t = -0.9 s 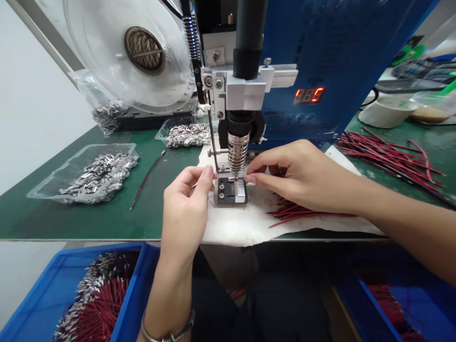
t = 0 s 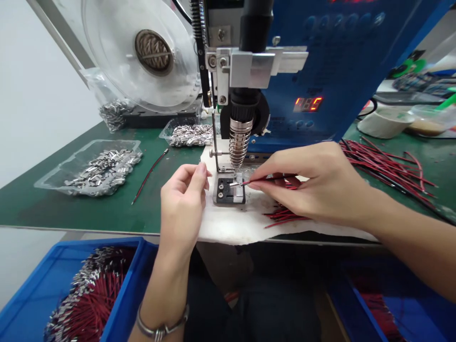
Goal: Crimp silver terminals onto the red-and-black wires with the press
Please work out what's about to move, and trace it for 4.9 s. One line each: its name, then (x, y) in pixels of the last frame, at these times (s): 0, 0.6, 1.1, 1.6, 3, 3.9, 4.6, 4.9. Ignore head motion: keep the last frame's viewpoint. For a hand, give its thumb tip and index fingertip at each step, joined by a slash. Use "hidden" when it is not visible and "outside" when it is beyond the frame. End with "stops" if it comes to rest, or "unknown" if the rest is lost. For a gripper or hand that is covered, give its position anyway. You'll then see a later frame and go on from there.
red-and-black wire with silver terminal: (262, 180) (286, 191) (306, 303) (157, 184) (154, 175) stops
small silver terminal: hidden hidden hidden hidden hidden hidden (193, 155) (206, 166)
left hand: (208, 164)/(209, 180) (198, 203)/(216, 218) (290, 252)/(300, 267) (161, 184)/(152, 203) (122, 166)/(100, 165) (98, 152)/(85, 150) (195, 154)/(182, 159) (211, 165)/(201, 168)
right hand: (254, 183)/(250, 188) (291, 188)/(273, 202) (250, 262)/(262, 246) (287, 252)/(287, 256) (355, 195)/(335, 212) (293, 188)/(288, 194) (292, 184)/(291, 189) (287, 182)/(284, 186)

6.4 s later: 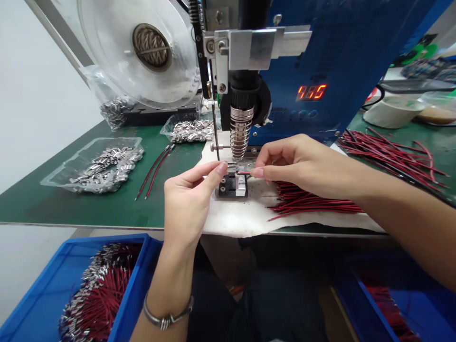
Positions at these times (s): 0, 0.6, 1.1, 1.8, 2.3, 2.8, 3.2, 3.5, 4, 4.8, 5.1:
left hand: (228, 166)/(223, 163) (228, 168)/(223, 168) (231, 168)/(225, 166) (235, 170)/(230, 167) (235, 169)/(229, 166) (234, 169)/(231, 167) (234, 169)/(231, 167) (232, 170)/(229, 167) stops
right hand: (248, 174)/(259, 181) (249, 173)/(248, 177) (249, 172)/(254, 181) (248, 167)/(255, 178) (245, 170)/(254, 179) (246, 169)/(254, 178) (247, 169)/(254, 178) (247, 169)/(254, 178) (248, 169)/(254, 177) (248, 170)/(254, 178) (251, 173)/(249, 177)

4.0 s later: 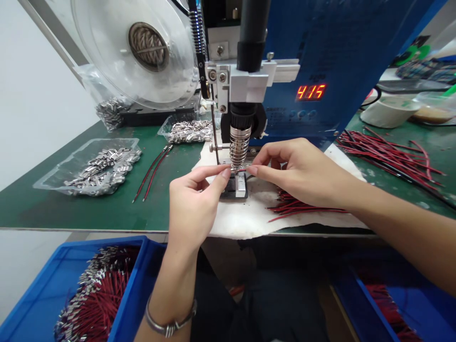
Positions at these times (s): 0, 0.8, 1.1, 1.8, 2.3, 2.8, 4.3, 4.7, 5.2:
left hand: (232, 171)/(228, 168) (232, 170)/(229, 170) (232, 167)/(228, 171) (235, 168)/(230, 174) (224, 161)/(225, 170) (219, 161)/(220, 175) (214, 159)/(218, 178) stops
right hand: (247, 170)/(254, 178) (248, 171)/(253, 178) (251, 174)/(249, 178) (256, 173)/(247, 180) (255, 174)/(246, 181) (255, 174)/(246, 181) (253, 173)/(249, 181) stops

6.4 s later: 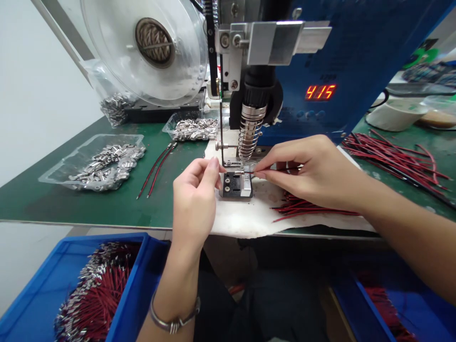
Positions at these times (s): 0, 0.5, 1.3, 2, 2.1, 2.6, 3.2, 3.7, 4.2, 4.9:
red-and-black wire: (269, 170) (271, 169) (276, 176) (276, 198) (261, 208) (171, 171) (170, 156) (166, 160) (164, 161) (163, 171)
small silver terminal: (238, 174) (238, 173) (241, 181) (236, 172) (223, 173) (174, 147) (180, 140) (180, 144) stops
left hand: (220, 159)/(222, 176) (220, 159)/(222, 176) (219, 158)/(221, 176) (297, 226)/(296, 220) (290, 223)/(297, 234) (171, 174)/(167, 187) (173, 158)/(164, 171) (170, 164)/(161, 175) (168, 163)/(153, 173) (178, 171)/(167, 185)
right hand: (261, 173)/(254, 179) (262, 172)/(256, 180) (268, 178)/(259, 188) (280, 194)/(270, 205) (262, 203)/(260, 215) (321, 220)/(324, 208) (361, 216)/(376, 211) (350, 217)/(365, 211) (351, 213)/(363, 208) (328, 204)/(320, 203)

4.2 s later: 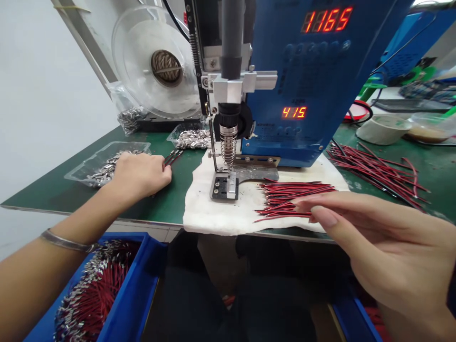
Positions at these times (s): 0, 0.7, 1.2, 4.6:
left hand: (169, 167)/(156, 176) (175, 174)/(165, 186) (157, 197)/(147, 209) (154, 162)/(146, 159)
right hand: (307, 213)/(309, 207) (300, 208)/(296, 207) (300, 212)/(302, 215) (265, 176)/(270, 182)

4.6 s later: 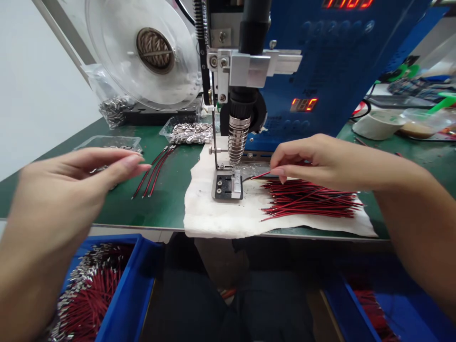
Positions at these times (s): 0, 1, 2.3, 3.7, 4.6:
red-and-black wire: (269, 173) (260, 174) (254, 175) stops
small silver terminal: (147, 163) (212, 155) (230, 172) stops
left hand: (148, 160)/(137, 157) (215, 156)/(212, 158) (232, 171)/(227, 171) stops
right hand: (274, 174)/(277, 180) (248, 175)/(256, 179) (241, 175)/(256, 181) stops

